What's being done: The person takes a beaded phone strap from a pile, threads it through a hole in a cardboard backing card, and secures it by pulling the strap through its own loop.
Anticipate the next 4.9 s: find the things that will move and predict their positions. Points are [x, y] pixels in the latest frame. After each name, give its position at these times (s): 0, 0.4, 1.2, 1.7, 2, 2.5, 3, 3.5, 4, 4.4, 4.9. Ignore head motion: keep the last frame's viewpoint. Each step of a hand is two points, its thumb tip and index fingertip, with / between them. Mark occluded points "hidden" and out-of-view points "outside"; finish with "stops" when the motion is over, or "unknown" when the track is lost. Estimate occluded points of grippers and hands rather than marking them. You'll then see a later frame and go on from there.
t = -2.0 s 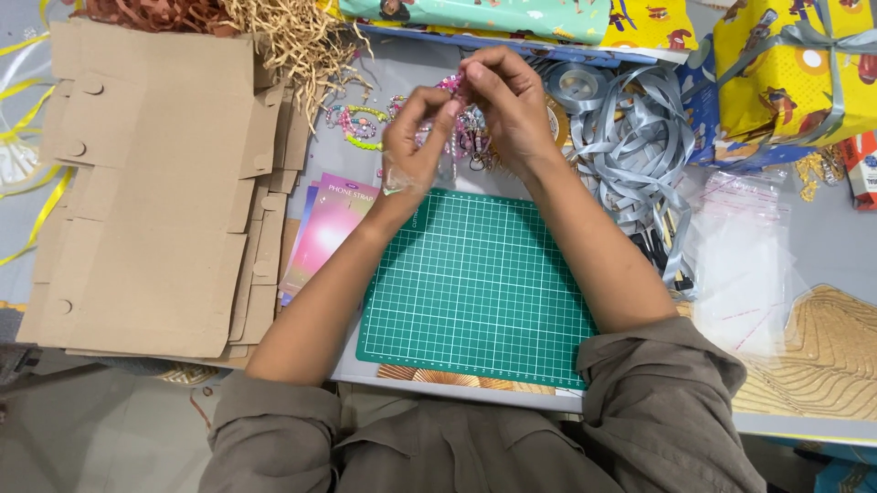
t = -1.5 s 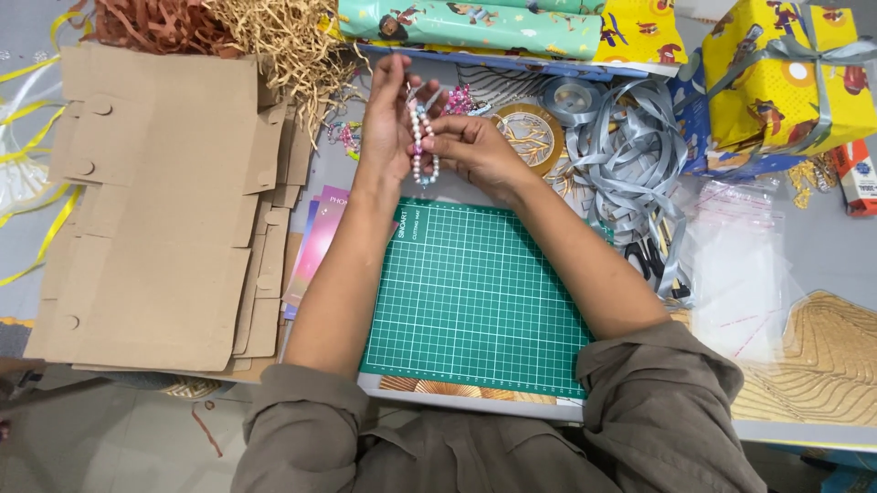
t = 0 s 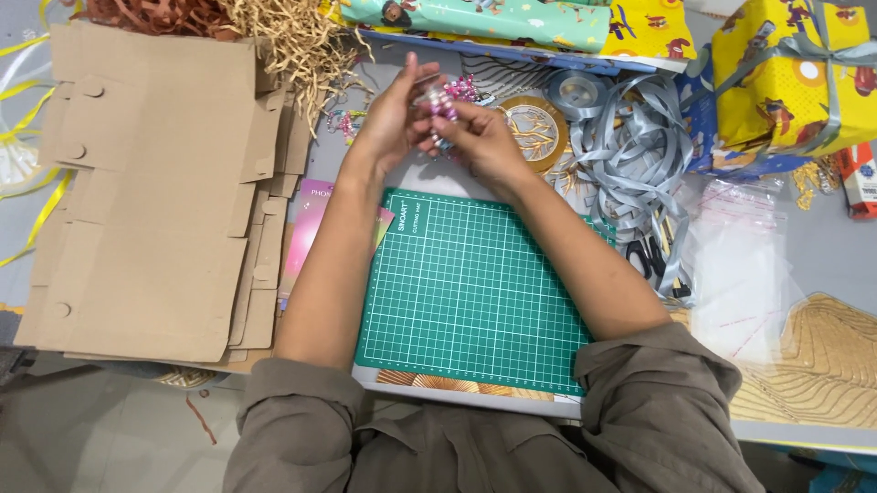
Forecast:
beaded phone strap: [440, 115] [448, 111] [453, 91] [427, 101] [447, 103] [439, 99] [396, 136] [452, 141] [473, 136] [513, 186] [505, 195]
pink backing card: [315, 236] [315, 236] [315, 236] [315, 236] [315, 236] [315, 236] [315, 236] [316, 244] [322, 211] [464, 182] [470, 201]
scrap of clear tape: hidden [387, 121] [408, 138] [373, 136] [405, 149] [364, 153] [319, 158] [282, 222] [186, 213] [388, 163] [435, 228]
left hand: [411, 56]/[444, 72] [452, 72]/[462, 79] [455, 89]/[458, 100] [418, 77]/[423, 58] [449, 103]/[419, 67] [409, 106]/[436, 70] [383, 136]/[369, 130] [328, 198]/[310, 178] [298, 151]/[297, 144] [444, 147]/[432, 103] [496, 181]/[499, 146]
right hand: [432, 127]/[420, 111] [434, 122]/[426, 135] [458, 61]/[454, 49] [450, 74]/[431, 100] [443, 75]/[443, 69] [433, 97]/[426, 91] [405, 147]/[408, 153] [443, 113]/[443, 125] [467, 104]/[471, 91] [520, 144]/[520, 114] [511, 153]/[528, 135]

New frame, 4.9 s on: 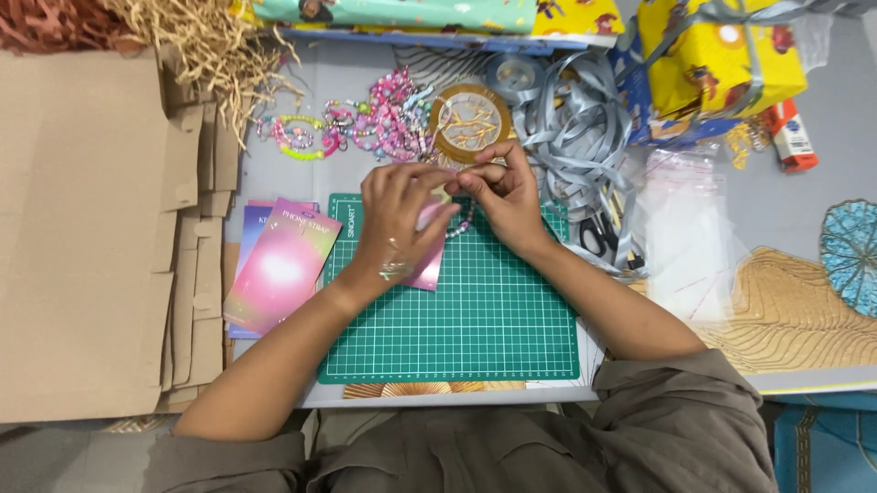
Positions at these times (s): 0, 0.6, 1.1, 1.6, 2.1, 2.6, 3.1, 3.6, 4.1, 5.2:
beaded phone strap: [460, 219] [447, 198] [447, 229] [464, 212] [471, 209] [468, 211] [466, 210] [469, 203] [472, 200] [464, 199]
pink backing card: [423, 240] [396, 229] [396, 229] [396, 229] [396, 229] [396, 229] [396, 229] [407, 214] [399, 202] [399, 202]
stack of backing cards: [279, 267] [279, 267] [279, 267] [297, 275] [306, 254] [299, 260] [296, 258] [286, 238] [301, 223] [302, 224]
scrap of clear tape: [393, 263] [341, 225] [375, 254] [281, 256] [291, 262] [286, 244] [288, 232] [351, 214] [297, 261] [297, 250]
left hand: [450, 207]/[448, 173] [403, 156]/[403, 153] [449, 188]/[448, 182] [338, 242]/[342, 190] [328, 218]/[315, 184] [325, 219]/[324, 188] [321, 210]/[317, 179] [366, 185]/[349, 157] [325, 228]/[281, 171] [324, 239]/[249, 166]
right hand: [461, 177]/[476, 156] [439, 190]/[438, 162] [438, 198]/[432, 195] [468, 158]/[466, 157] [465, 159]/[460, 159] [460, 161]/[454, 161] [456, 160]/[450, 160] [457, 157]/[454, 154] [461, 152]/[458, 150] [451, 150]/[449, 149]

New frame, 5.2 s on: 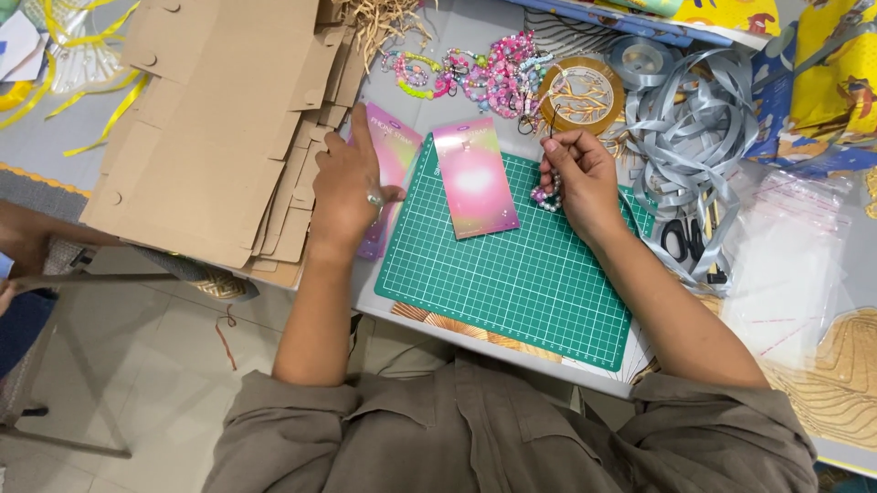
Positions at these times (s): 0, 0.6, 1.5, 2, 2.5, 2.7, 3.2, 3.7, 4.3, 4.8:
beaded phone strap: [547, 194] [545, 193] [544, 193] [589, 193] [589, 193] [589, 193] [595, 206] [600, 207] [625, 227] [624, 220]
pink backing card: [474, 178] [474, 178] [474, 178] [474, 178] [474, 178] [474, 178] [474, 178] [474, 178] [474, 178] [523, 197]
stack of backing cards: [385, 178] [377, 179] [363, 161] [389, 176] stops
scrap of clear tape: [374, 201] [363, 183] [341, 203] [480, 281] [587, 326] [775, 273] [772, 398] [703, 444] hidden hidden
left hand: [402, 196]/[356, 110] [408, 196]/[356, 112] [364, 163]/[335, 98] [539, 236]/[553, 187] [569, 179]/[588, 153] [576, 175]/[586, 152] [584, 181]/[602, 184] [596, 182]/[600, 186] [590, 137]/[608, 109] [507, 165]/[506, 142]
right hand: [549, 141]/[546, 141] [548, 139]/[545, 137] [536, 155]/[534, 146] [490, 279]/[483, 260] [633, 332]/[606, 329] [817, 304]/[786, 288] [802, 422]/[794, 398] [832, 480]/[826, 465] [627, 159]/[615, 155] [596, 149]/[589, 147]

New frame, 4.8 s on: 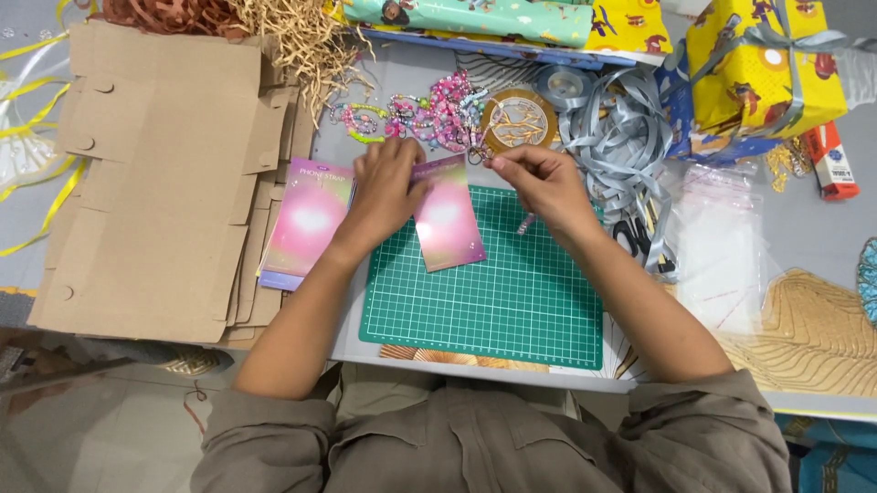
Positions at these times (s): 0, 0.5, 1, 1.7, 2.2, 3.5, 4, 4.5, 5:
beaded phone strap: [526, 220] [489, 189] [485, 192] [479, 196] [475, 193] [478, 192] [476, 191] [485, 188] hidden
left hand: [427, 187]/[421, 167] [432, 178]/[431, 154] [431, 174]/[420, 150] [436, 177]/[427, 158] [433, 180]/[434, 163] [435, 175]/[436, 161] stops
right hand: [494, 163]/[489, 162] [452, 180]/[451, 171] [454, 179]/[455, 177] [455, 181]/[452, 179] [455, 180]/[454, 178] [452, 178]/[448, 173] [455, 178]/[455, 175] stops

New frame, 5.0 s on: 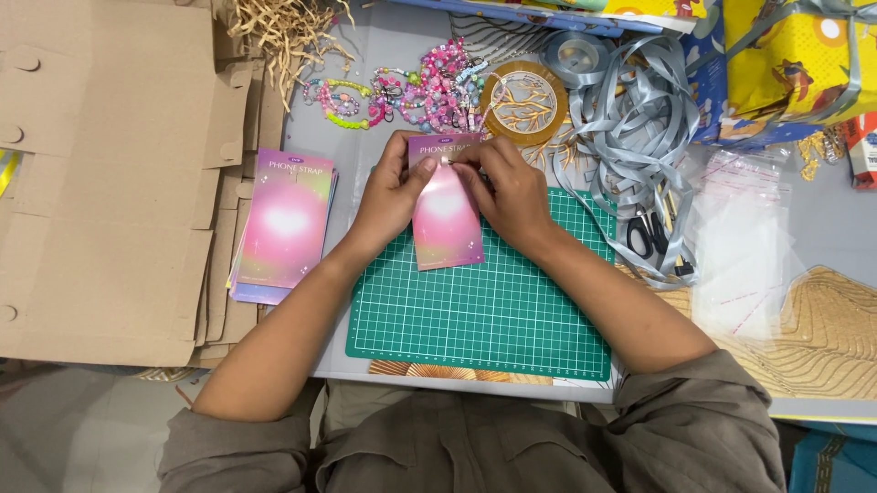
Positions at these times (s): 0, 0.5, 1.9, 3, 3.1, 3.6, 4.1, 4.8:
left hand: [434, 161]/[435, 140] [433, 161]/[402, 124] [439, 164]/[425, 128] [431, 158]/[430, 147] [432, 158]/[432, 147] stops

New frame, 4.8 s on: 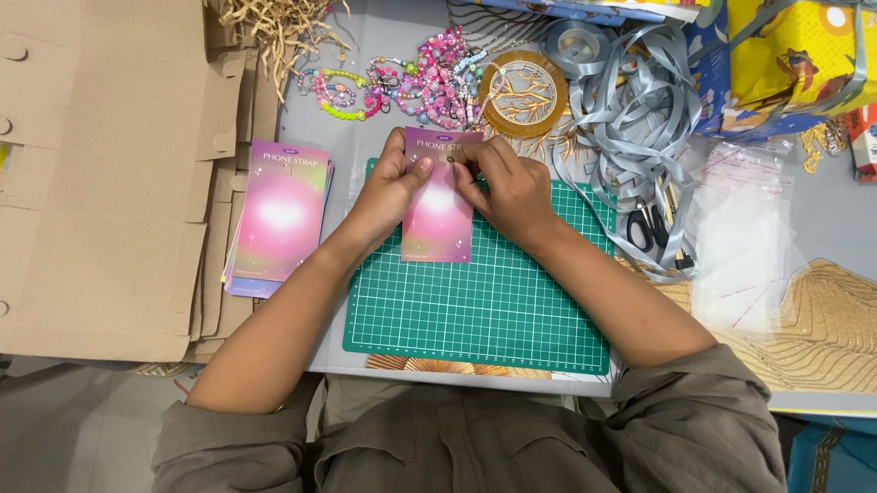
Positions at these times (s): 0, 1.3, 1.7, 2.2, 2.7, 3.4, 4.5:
pink backing card: [438, 196] [442, 193] [444, 194] [443, 199] [445, 198] [446, 198] [444, 216]
left hand: [429, 161]/[432, 147] [434, 158]/[432, 146] [436, 158]/[434, 147] [430, 159]/[433, 130] [434, 163]/[434, 125] [438, 163]/[437, 131] [443, 158]/[440, 173]

